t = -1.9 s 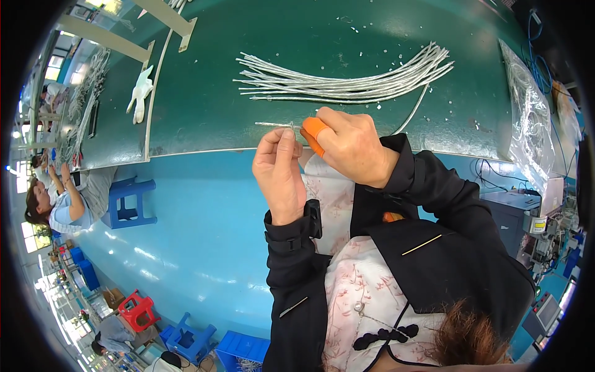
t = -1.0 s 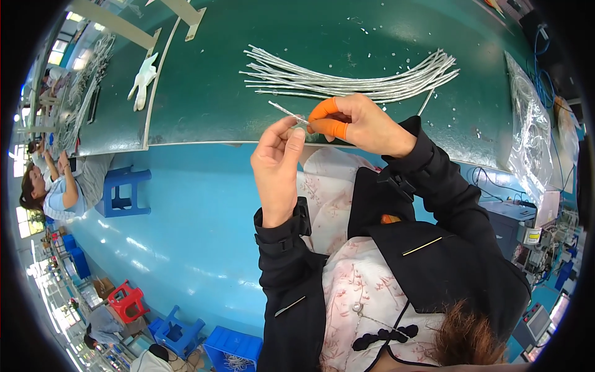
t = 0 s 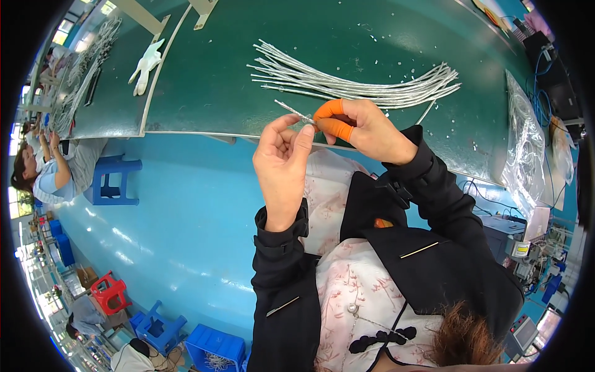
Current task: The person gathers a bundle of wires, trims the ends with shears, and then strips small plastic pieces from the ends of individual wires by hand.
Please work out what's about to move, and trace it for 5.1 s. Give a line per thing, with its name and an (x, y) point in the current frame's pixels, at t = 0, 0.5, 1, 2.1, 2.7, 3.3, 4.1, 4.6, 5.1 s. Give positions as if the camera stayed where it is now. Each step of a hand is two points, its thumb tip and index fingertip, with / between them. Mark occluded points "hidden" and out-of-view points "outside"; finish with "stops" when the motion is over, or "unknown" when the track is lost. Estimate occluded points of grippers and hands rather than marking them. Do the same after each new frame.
single silver braided wire: (312, 122) (322, 114) (327, 121) (337, 130) (338, 137) (341, 141) (340, 142) (337, 135) (342, 142)
left hand: (306, 129)/(302, 123) (307, 130)/(303, 124) (327, 132)/(323, 120) (336, 135)/(332, 127) (329, 131)/(325, 125) (333, 132)/(329, 125) (329, 134)/(326, 127) (338, 139)/(333, 130) (338, 140)/(334, 130)
right hand: (324, 127)/(317, 125) (332, 122)/(327, 123) (338, 127)/(331, 125) (342, 135)/(340, 122) (343, 130)/(340, 111) (350, 116)/(341, 107) (361, 115)/(355, 102) (342, 135)/(339, 122) (343, 130)/(338, 117)

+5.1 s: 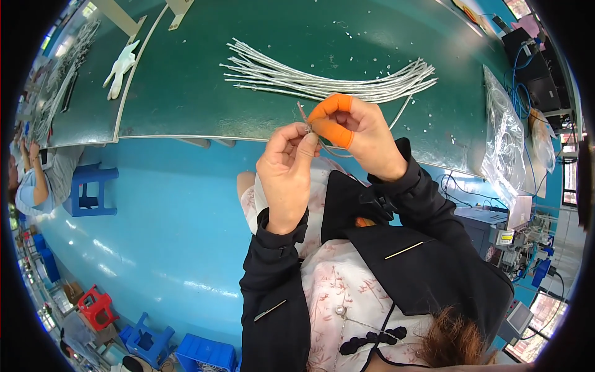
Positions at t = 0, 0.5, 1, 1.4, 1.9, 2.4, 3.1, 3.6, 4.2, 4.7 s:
single silver braided wire: (318, 139) (315, 139) (304, 131) (301, 128) (292, 131) (295, 134) (301, 138) (300, 137) (302, 136) (305, 121)
left hand: (314, 137)/(309, 127) (308, 137)/(307, 128) (301, 137)/(296, 127) (287, 136)/(275, 123) (285, 133)/(281, 131) (289, 138)/(281, 131) (295, 141)/(289, 134) (297, 139)/(291, 132) (288, 138)/(289, 127) (290, 136)/(288, 120)
right hand: (319, 127)/(313, 114) (319, 117)/(307, 107) (316, 133)/(308, 119) (312, 137)/(310, 128) (304, 142)/(302, 132) (306, 143)/(305, 134) (311, 145)/(309, 138) (310, 143)/(309, 135) (313, 144)/(308, 135) (316, 133)/(307, 128)

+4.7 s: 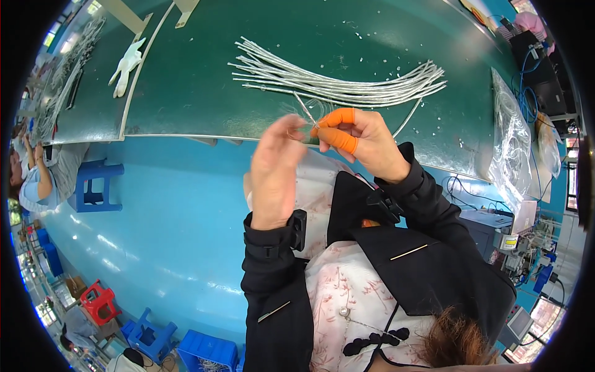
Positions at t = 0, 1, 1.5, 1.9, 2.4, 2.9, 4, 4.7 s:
single silver braided wire: (314, 124) (328, 146) (325, 144) (326, 148) (323, 147) (309, 135) (316, 136) (313, 140)
left hand: (298, 140)/(296, 122) (328, 143)/(325, 138) (325, 141)/(325, 135) (327, 141)/(330, 135) (320, 139)/(319, 133) (318, 141)/(318, 134) (310, 143)/(299, 137) (307, 139)/(302, 136)
right hand: (325, 136)/(315, 131) (322, 132)/(318, 118) (324, 121)/(316, 117) (326, 106)/(316, 105) (323, 131)/(322, 120) (323, 156)/(323, 147) (326, 143)/(325, 134) (324, 147)/(322, 136)

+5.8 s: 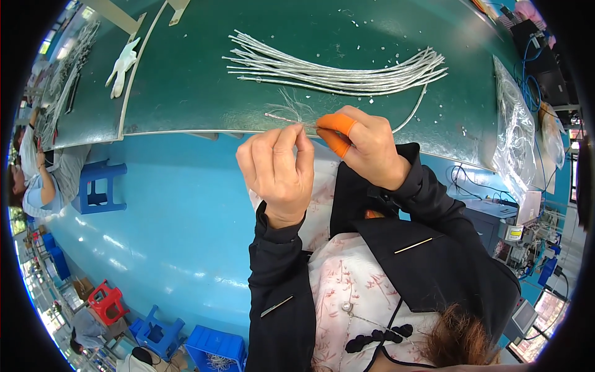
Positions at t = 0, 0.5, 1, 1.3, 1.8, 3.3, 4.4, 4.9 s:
left hand: (296, 131)/(296, 126) (306, 135)/(302, 130) (311, 136)/(295, 129) unknown
right hand: (327, 134)/(326, 124) (329, 142)/(325, 131) (328, 136)/(326, 125) (328, 135)/(326, 125) (330, 134)/(324, 130) (325, 133)/(319, 121) (321, 127)/(316, 116) (323, 122)/(317, 110)

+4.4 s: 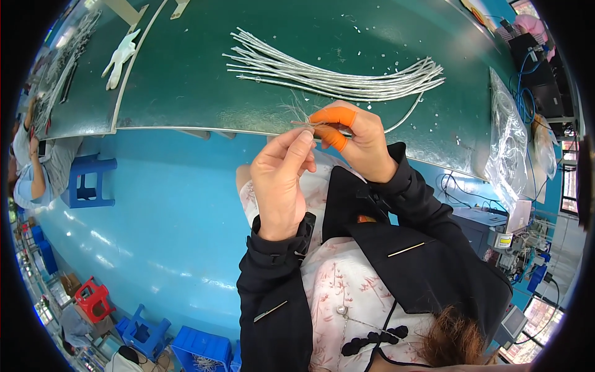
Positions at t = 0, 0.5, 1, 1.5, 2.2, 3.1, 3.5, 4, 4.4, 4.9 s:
single silver braided wire: (312, 126) (313, 125) (314, 122) (316, 123) (317, 127) (320, 126) (320, 127) (319, 129) (317, 127) (314, 112)
left hand: (305, 138)/(307, 130) (302, 133)/(309, 127) (303, 133)/(320, 127) (308, 134)/(321, 129) (309, 135)/(321, 134) (314, 142)/(326, 141) (314, 139)/(321, 131) (312, 138)/(320, 135) (303, 148)/(307, 147) (252, 137)/(245, 126)
right hand: (320, 130)/(315, 119) (322, 125)/(316, 113) (323, 126)/(317, 112) (322, 129)/(319, 115) (322, 130)/(319, 116) (323, 130)/(322, 118) (326, 129)/(323, 117) (324, 132)/(322, 122) (326, 135)/(319, 130) (324, 109)/(316, 107)

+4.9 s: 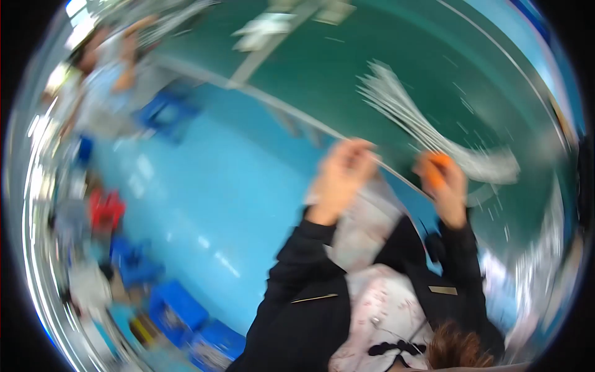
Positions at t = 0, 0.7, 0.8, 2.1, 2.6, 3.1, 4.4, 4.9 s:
left hand: (372, 158)/(369, 146) (240, 210)/(245, 212) (238, 213)/(243, 215) (159, 152)/(164, 155) (154, 155)/(157, 158) (149, 163)/(153, 166) (115, 154)/(118, 156) (109, 150)/(112, 152)
right hand: (431, 165)/(426, 160) (413, 84)/(415, 76) (383, 82)/(382, 75) (235, 76)/(239, 75) (387, 78)/(398, 82) (190, 90)/(194, 92) (110, 134)/(113, 133) (105, 134)/(108, 133)

